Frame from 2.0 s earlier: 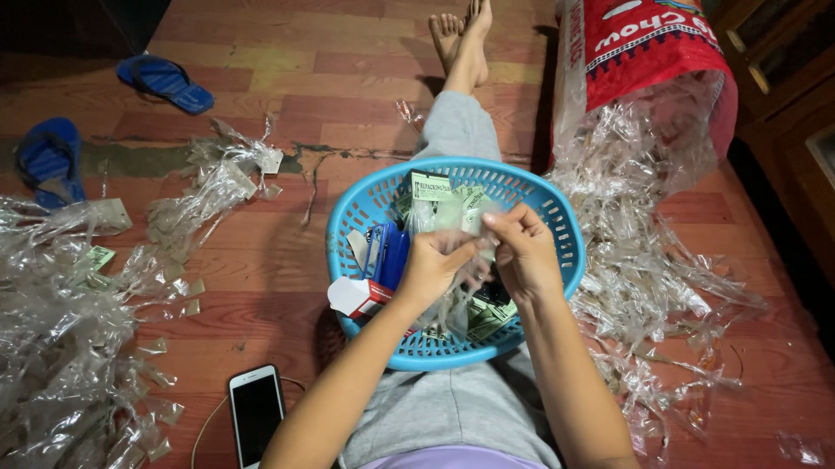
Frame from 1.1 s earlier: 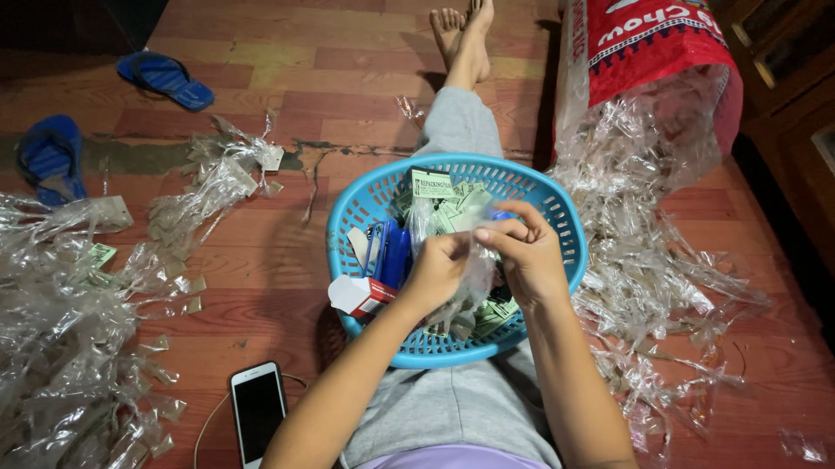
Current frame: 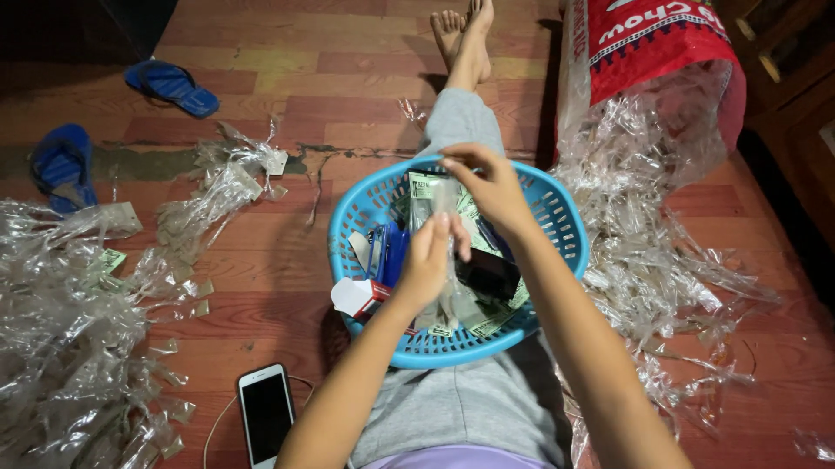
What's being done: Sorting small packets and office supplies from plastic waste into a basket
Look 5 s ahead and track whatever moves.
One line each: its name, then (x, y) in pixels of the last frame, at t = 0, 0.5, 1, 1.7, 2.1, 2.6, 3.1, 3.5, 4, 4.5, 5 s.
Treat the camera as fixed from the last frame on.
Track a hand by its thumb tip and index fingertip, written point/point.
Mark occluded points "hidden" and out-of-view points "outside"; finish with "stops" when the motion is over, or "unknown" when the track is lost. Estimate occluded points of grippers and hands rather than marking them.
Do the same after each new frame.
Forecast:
blue stapler: (494, 237) (494, 237) (494, 237) (494, 237) (494, 237) (494, 237) (536, 194) (526, 199) (522, 205) (519, 194) (514, 231)
clear plastic packet: (447, 258) (426, 255) (428, 258) (464, 281) (454, 278) (450, 281) (449, 279) (460, 282) (460, 287) (465, 270) (465, 258)
green paper label: (425, 188) (448, 191) (495, 232) (477, 213) (476, 202) (470, 204) (462, 203) (483, 218) (476, 229) (460, 198) (436, 185)
left hand: (442, 214)/(462, 234) (405, 199)/(415, 218) (412, 204)/(424, 219) (466, 243)/(473, 251) (488, 226)/(472, 231) (460, 221)/(447, 251) (449, 221)/(436, 249) (471, 231)/(475, 232) (476, 237)/(477, 239) (444, 230)/(444, 233) (438, 220)/(413, 204)
right hand: (442, 160)/(440, 145) (436, 200)/(438, 188) (502, 244)/(508, 223) (468, 213)/(496, 218) (469, 204)/(499, 209) (501, 172)/(494, 174) (528, 188)/(545, 174) (548, 168)/(523, 177) (551, 167)/(515, 195) (479, 193)/(500, 206) (650, 272)/(660, 264)

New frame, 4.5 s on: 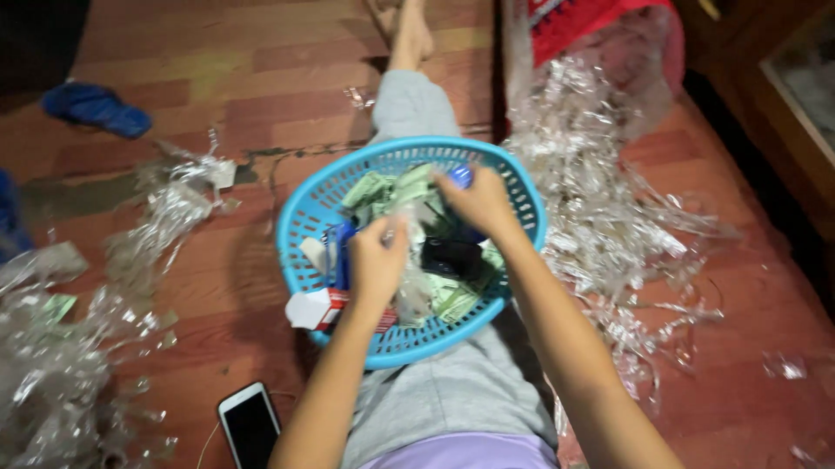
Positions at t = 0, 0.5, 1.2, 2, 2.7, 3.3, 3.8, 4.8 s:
blue stapler: (461, 180) (458, 220) stops
clear plastic packet: (411, 271) (407, 258) (428, 256) (398, 287) stops
green paper label: (411, 189) (382, 179) (415, 186) stops
clear plastic packet: hidden hidden (569, 246) (539, 211) (471, 216) (434, 225) (433, 240) (434, 242)
left hand: (401, 224)/(401, 226) (392, 215)/(364, 202) (398, 222)/(371, 188) (480, 271)/(460, 196) (472, 255)/(468, 245) (457, 239)/(453, 224) (439, 220)/(455, 217) (438, 221)/(447, 217)
right hand: (432, 179)/(457, 189) (614, 232)/(623, 223) (551, 273)/(559, 263) (545, 175)/(536, 191) (463, 161)/(470, 151) (640, 147)/(715, 130) (456, 224)/(467, 203) (463, 220)/(473, 212)

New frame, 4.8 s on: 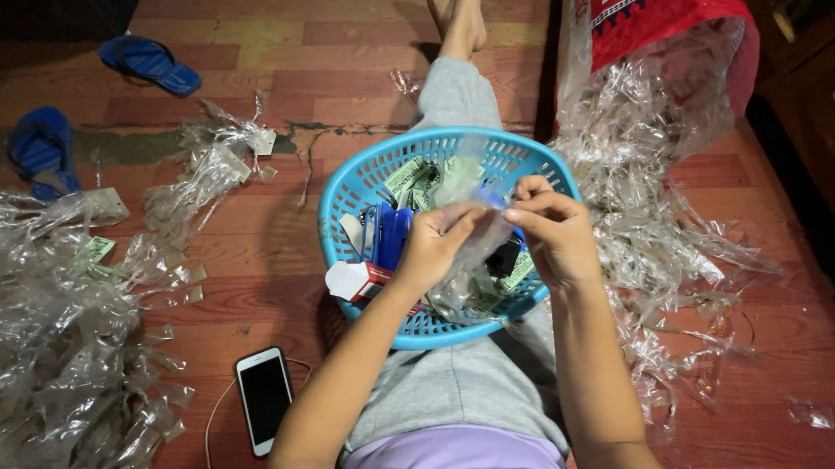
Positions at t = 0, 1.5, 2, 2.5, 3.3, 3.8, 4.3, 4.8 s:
clear plastic packet: (455, 275) (455, 275) (455, 275) (455, 275) (455, 275) (471, 251) (488, 289) (454, 253)
green paper label: (462, 173) (462, 173) (462, 173) (462, 173) (462, 173) (488, 181) (512, 268) (455, 191)
clear plastic packet: (474, 234) (492, 229) (648, 180) (745, 189) (416, 219) (407, 224) (436, 217) (438, 264)
left hand: (481, 213)/(491, 211) (488, 220)/(500, 224) (480, 203)/(487, 190) (479, 211)/(487, 200) (397, 185)/(421, 199) (386, 172)/(391, 193) (430, 189)/(447, 208) (418, 201)/(436, 220)
right hand: (506, 216)/(518, 210) (498, 205)/(516, 192) (709, 153)/(734, 154) (829, 171)/outside (454, 139)/(455, 149) (486, 189)/(482, 175) (511, 283)/(531, 270) (458, 195)/(475, 194)

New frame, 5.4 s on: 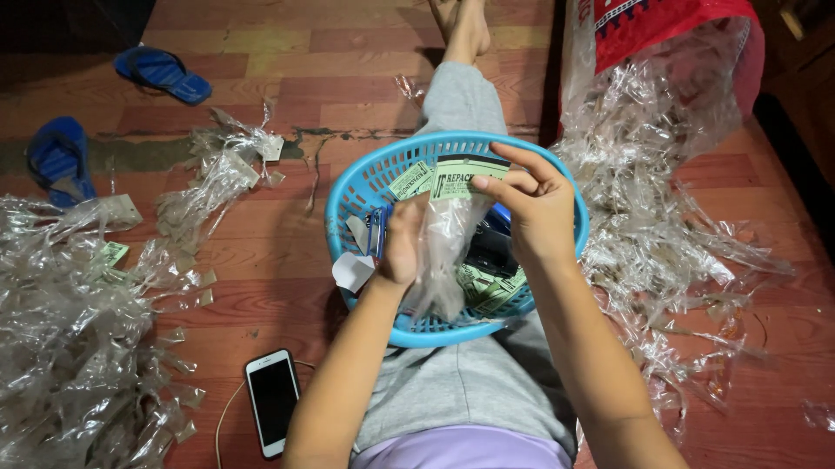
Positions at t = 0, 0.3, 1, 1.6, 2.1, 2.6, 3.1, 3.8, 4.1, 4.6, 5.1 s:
blue stapler: (500, 215) (500, 215) (536, 175) (541, 191) (543, 192) (507, 200) (523, 214) stops
clear plastic packet: (442, 257) (448, 263) (455, 259) (454, 288) (455, 292) (451, 265) (345, 268) (182, 274) stops
green paper label: (467, 179) (465, 179) (477, 204) (489, 208) (488, 227) (470, 186) hidden hidden hidden hidden hidden
clear plastic packet: (433, 264) (443, 268) (450, 268) (449, 296) (450, 300) (447, 274) (352, 274) (182, 274) stops
clear plastic packet: hidden hidden hidden hidden hidden hidden hidden (593, 328) (596, 320) (623, 237) (495, 217)
left hand: (417, 205)/(438, 226) (477, 198)/(451, 230) (467, 221)/(469, 222) (480, 224)/(480, 222) (493, 234)/(487, 234) (474, 193)/(462, 198) unknown
right hand: (476, 182)/(500, 146) (468, 183)/(490, 155) (521, 172)/(551, 155) (581, 147)/(532, 168) (577, 146)/(537, 174) (488, 197)/(506, 183) (627, 214)/(620, 210) (554, 374)/(574, 327) (600, 325)/(598, 320) (648, 169)/(628, 183) (524, 170)/(519, 152)

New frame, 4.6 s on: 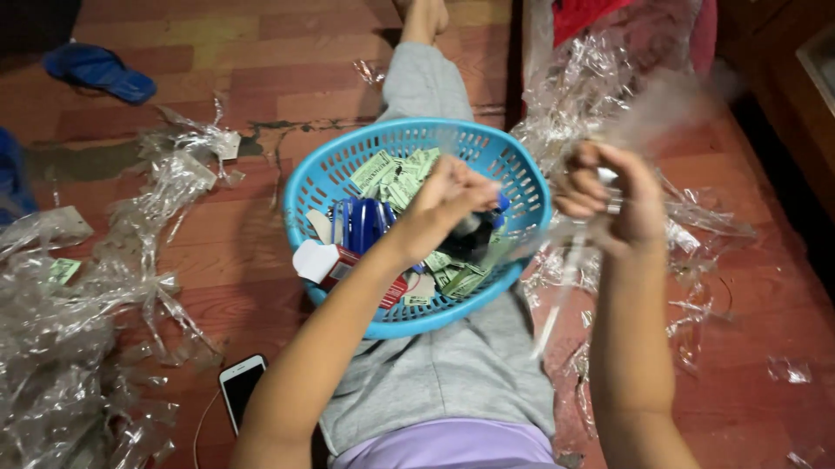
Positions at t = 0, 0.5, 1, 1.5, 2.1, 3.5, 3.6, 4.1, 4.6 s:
clear plastic packet: (587, 215) (459, 203) (456, 204) (424, 226) (414, 227) (452, 230) (458, 229) stops
left hand: (489, 190)/(474, 183) (490, 219)/(482, 190) (487, 200)/(487, 210) (470, 185)/(453, 184) (408, 149)/(431, 167) (481, 205)/(486, 218) (483, 205)/(485, 213) (474, 193)/(482, 199) (466, 183)/(484, 206)
right hand: (607, 144)/(588, 159) (483, 153)/(477, 135) (491, 119)/(501, 105) (559, 176)/(563, 170) (572, 135)/(594, 140) (473, 168)/(486, 168) (488, 152)/(503, 143) (482, 186)/(497, 180) (488, 183)/(504, 175)

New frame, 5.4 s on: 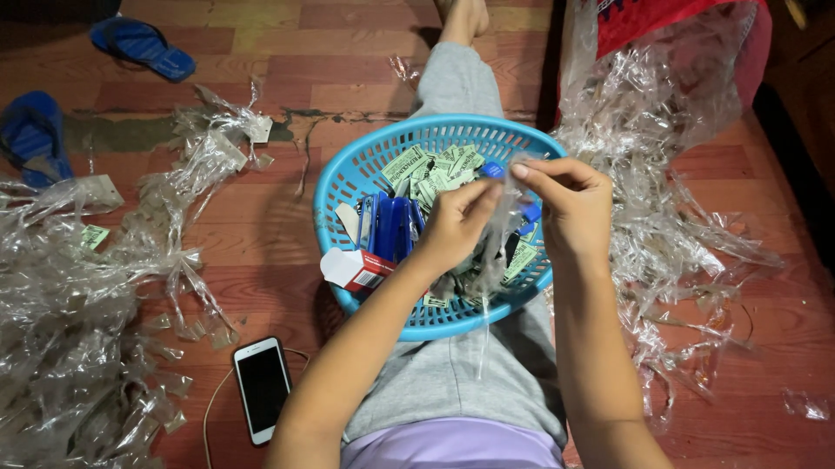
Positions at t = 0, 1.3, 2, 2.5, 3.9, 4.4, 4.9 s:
clear plastic packet: (493, 241) (411, 206) (458, 206) (455, 226) (440, 199) (451, 202) (459, 225)
green paper label with black stripe: hidden (448, 166) (489, 171) (505, 153) (491, 187) (505, 165) (503, 171)
left hand: (493, 193)/(513, 190) (396, 141)/(417, 145) (452, 175)/(471, 173) (486, 179)/(486, 177) (444, 161)/(447, 151) (464, 170)/(467, 158) (486, 194)/(496, 188)
right hand: (511, 167)/(528, 164) (458, 159)/(455, 158) (470, 172)/(501, 175) (489, 152)/(520, 160) (487, 205)/(487, 192) (493, 172)/(511, 135) (493, 188)/(509, 176)

